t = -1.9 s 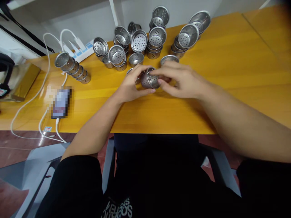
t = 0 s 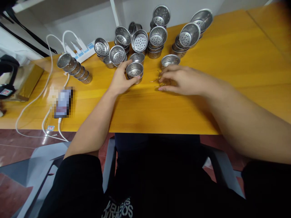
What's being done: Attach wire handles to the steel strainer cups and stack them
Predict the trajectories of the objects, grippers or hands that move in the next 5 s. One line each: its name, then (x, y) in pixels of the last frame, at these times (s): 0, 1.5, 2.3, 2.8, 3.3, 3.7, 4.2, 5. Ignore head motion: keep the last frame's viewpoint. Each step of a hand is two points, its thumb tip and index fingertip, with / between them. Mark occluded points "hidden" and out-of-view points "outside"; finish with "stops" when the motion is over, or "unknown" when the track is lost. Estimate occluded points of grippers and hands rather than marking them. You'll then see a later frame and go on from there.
perforated steel strainer cup: (170, 61) (147, 70) (149, 72) (142, 68) (132, 60) (135, 65) stops
perforated steel strainer cup: (117, 55) (117, 55) (117, 55) (117, 55) (117, 55) (117, 55) (118, 56) (122, 48)
left hand: (138, 81)/(132, 62) (153, 88)/(150, 59) (151, 85)/(153, 60) (148, 79)/(143, 54) (136, 70)/(131, 48) (139, 77)/(132, 56) (124, 60)/(116, 54) (125, 62)/(113, 47)
right hand: (157, 90)/(158, 86) (151, 88)/(142, 75) (154, 81)/(148, 74) (159, 70)/(164, 66) (156, 85)/(161, 83) (156, 85)/(160, 83) (156, 85)/(158, 82) (156, 79)/(156, 75)

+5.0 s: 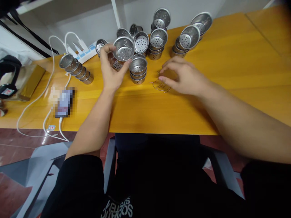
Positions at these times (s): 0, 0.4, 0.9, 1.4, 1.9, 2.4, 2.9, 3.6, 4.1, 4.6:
perforated steel strainer cup: (123, 49) (150, 71) (148, 73) (143, 74) (134, 58) (137, 62) stops
perforated steel strainer cup: (117, 64) (117, 64) (117, 64) (117, 64) (117, 64) (117, 64) (115, 59) (112, 51) (155, 80) (150, 74)
left hand: (126, 63)/(114, 48) (154, 88)/(145, 57) (153, 86)/(148, 63) (148, 85)/(143, 63) (137, 70)/(125, 47) (141, 71)/(133, 51) unknown
right hand: (157, 79)/(156, 76) (153, 90)/(145, 80) (152, 88)/(149, 78) (156, 90)/(156, 84) (157, 86)/(161, 83) (155, 87)/(158, 84) (156, 87)/(158, 84) (155, 85)/(158, 81) (157, 85)/(150, 82) (155, 83)/(148, 64)

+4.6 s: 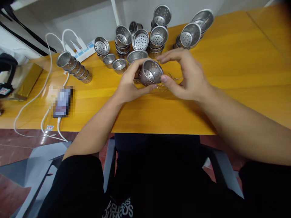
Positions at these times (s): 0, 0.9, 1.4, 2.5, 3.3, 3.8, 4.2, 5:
perforated steel strainer cup: (151, 73) (150, 75) (147, 79) (136, 54) (136, 54) (133, 57) (108, 56) (90, 52)
bunch of thin wire handles: (165, 86) (166, 82) (165, 85) (159, 84) stops
left hand: (156, 89)/(151, 62) (153, 87)/(151, 61) (153, 95)/(152, 68) (140, 63)/(135, 44) (141, 63)/(126, 33) (138, 74)/(132, 53) (115, 78)/(112, 60) (103, 61)/(74, 40)
right hand: (155, 82)/(148, 63) (155, 85)/(157, 79) (161, 80)/(163, 77) (153, 86)/(156, 82) stops

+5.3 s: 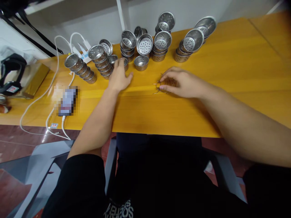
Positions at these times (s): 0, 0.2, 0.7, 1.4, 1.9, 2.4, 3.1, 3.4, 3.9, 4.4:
small steel strainer cup: (121, 66) (121, 65) (140, 76) stops
small steel strainer cup: (113, 60) (113, 60) (113, 60) (121, 64) (126, 69) (134, 71) (152, 75) (153, 77) stops
perforated steel strainer cup: (105, 47) (105, 47) (105, 47) (111, 59) (115, 59) stops
right hand: (158, 88)/(158, 85) (158, 89)/(158, 85) (158, 88)/(159, 85) (158, 88)/(159, 85) (158, 89)/(158, 86) (158, 84)/(158, 81) (151, 95)/(148, 82) (154, 89)/(155, 81) (154, 90)/(156, 85) (154, 89)/(155, 85)

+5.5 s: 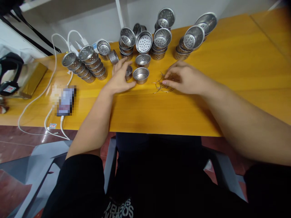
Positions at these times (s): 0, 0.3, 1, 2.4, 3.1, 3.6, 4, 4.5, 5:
small steel strainer cup: (141, 75) (140, 73) (149, 74) (147, 81) (124, 66) stops
small steel strainer cup: (143, 61) (143, 61) (143, 61) (143, 61) (143, 61) (144, 61) (147, 71) (156, 74) (153, 74)
left hand: (138, 87)/(131, 65) (141, 85)/(138, 69) (152, 88)/(150, 66) (150, 94)/(151, 74) (132, 71)/(119, 58) (142, 78)/(146, 58) (145, 81)/(145, 77) (158, 82)/(156, 71) (153, 79)/(154, 68)
right hand: (160, 84)/(163, 81) (158, 85)/(160, 82) (155, 83)/(151, 71) (153, 94)/(154, 87) (158, 86)/(164, 83) (156, 88)/(160, 82) (157, 85)/(159, 80) (157, 86)/(157, 83) (153, 95)/(151, 88)

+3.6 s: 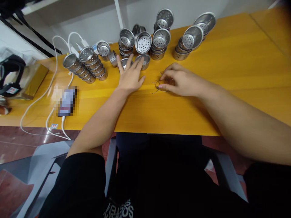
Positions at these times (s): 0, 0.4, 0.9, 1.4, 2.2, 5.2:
small steel strainer cup: (143, 62) (147, 71) (155, 75) (152, 75) (150, 78) (129, 60)
perforated steel strainer cup: (113, 59) (113, 59) (113, 59) (113, 59) (113, 59) (106, 44)
bunch of thin wire handles: (160, 85) (161, 85) (162, 86) (166, 87) (164, 85) (159, 84)
left hand: (142, 78)/(146, 59) (145, 81)/(145, 77) (158, 82)/(155, 71) (153, 79)/(154, 68) (150, 92)/(154, 71) (163, 79)/(156, 58)
right hand: (156, 88)/(160, 82) (157, 85)/(159, 80) (157, 86)/(157, 83) (153, 95)/(151, 88) (156, 89)/(159, 86) (158, 89)/(164, 85)

